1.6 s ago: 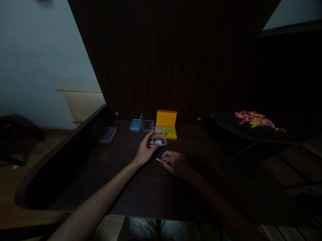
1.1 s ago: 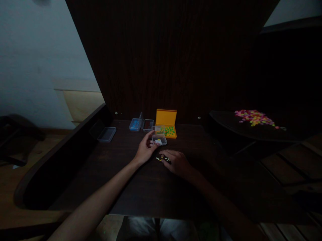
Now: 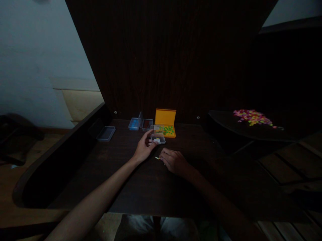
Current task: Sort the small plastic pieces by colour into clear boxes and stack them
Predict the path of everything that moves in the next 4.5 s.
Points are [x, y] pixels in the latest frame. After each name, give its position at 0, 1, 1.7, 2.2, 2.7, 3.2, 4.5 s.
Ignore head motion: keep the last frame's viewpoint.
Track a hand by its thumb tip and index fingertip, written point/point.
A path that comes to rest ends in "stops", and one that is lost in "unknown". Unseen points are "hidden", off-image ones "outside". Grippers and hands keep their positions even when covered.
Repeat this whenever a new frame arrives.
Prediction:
small clear plastic box with hinged lid: [157, 137] [169, 145] [167, 144] [168, 144] [167, 144] [158, 138] [158, 138]
left hand: [158, 143]/[153, 130] [169, 154]/[166, 139] [167, 151]/[163, 137] [168, 152]/[164, 137] [167, 151]/[163, 137] [158, 144]/[155, 133] [158, 144]/[155, 134]
right hand: [162, 159]/[160, 160] [172, 149]/[169, 151] [176, 148]/[168, 146] [174, 149]/[165, 145] [174, 150]/[166, 147] [171, 160]/[169, 160] [173, 160]/[169, 159]

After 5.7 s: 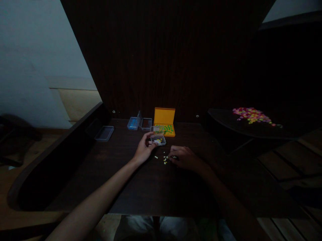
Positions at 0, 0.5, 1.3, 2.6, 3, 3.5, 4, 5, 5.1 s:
small clear plastic box with hinged lid: [158, 137] [158, 137] [158, 138] [158, 138] [158, 138] [159, 138] [159, 139] [165, 145] [164, 143]
left hand: [158, 144]/[154, 133] [157, 144]/[154, 133] [158, 144]/[154, 133] [159, 144]/[155, 134] [158, 144]/[155, 134] [159, 144]/[155, 134] [159, 144]/[156, 134] [166, 153]/[163, 140] [165, 151]/[162, 139]
right hand: [171, 159]/[169, 160] [170, 159]/[169, 159] [171, 159]/[170, 159] [169, 158]/[169, 159] [170, 157]/[170, 158] [169, 158]/[169, 158] [170, 155]/[170, 157] [167, 147]/[164, 147] [168, 150]/[167, 151]

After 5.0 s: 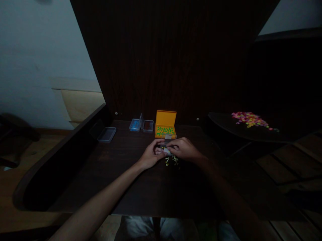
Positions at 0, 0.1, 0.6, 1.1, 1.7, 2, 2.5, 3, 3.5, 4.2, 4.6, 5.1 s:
small clear plastic box with hinged lid: [167, 147] [166, 145] [163, 141] stops
left hand: [168, 155]/[165, 142] [167, 153]/[163, 141] [163, 148]/[158, 137] stops
right hand: [169, 149]/[166, 149] [170, 152]/[168, 153] [171, 165]/[168, 164] [171, 166]/[167, 164] [171, 166]/[168, 165] [171, 165]/[169, 165] [172, 165]/[171, 165] [172, 166]/[170, 165] [173, 163]/[168, 161] [172, 164]/[167, 164] stops

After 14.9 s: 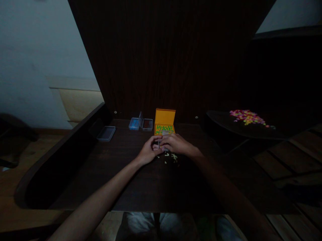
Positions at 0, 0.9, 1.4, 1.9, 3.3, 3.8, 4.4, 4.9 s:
small clear plastic box with hinged lid: [162, 142] [164, 142] [165, 142] [164, 143] [166, 143] [166, 145] [166, 144] [153, 137]
left hand: [166, 150]/[162, 139] [164, 149]/[160, 138] [165, 150]/[162, 138] [165, 151]/[162, 138] [164, 153]/[160, 131] [164, 150]/[168, 143] [164, 150]/[169, 144] [152, 142]/[154, 132]
right hand: [162, 147]/[160, 148] [180, 166]/[178, 169] [169, 146]/[167, 147] [168, 145]/[164, 146] [169, 154]/[170, 134] [169, 151]/[165, 141] [169, 150]/[165, 142] [171, 147]/[169, 136]

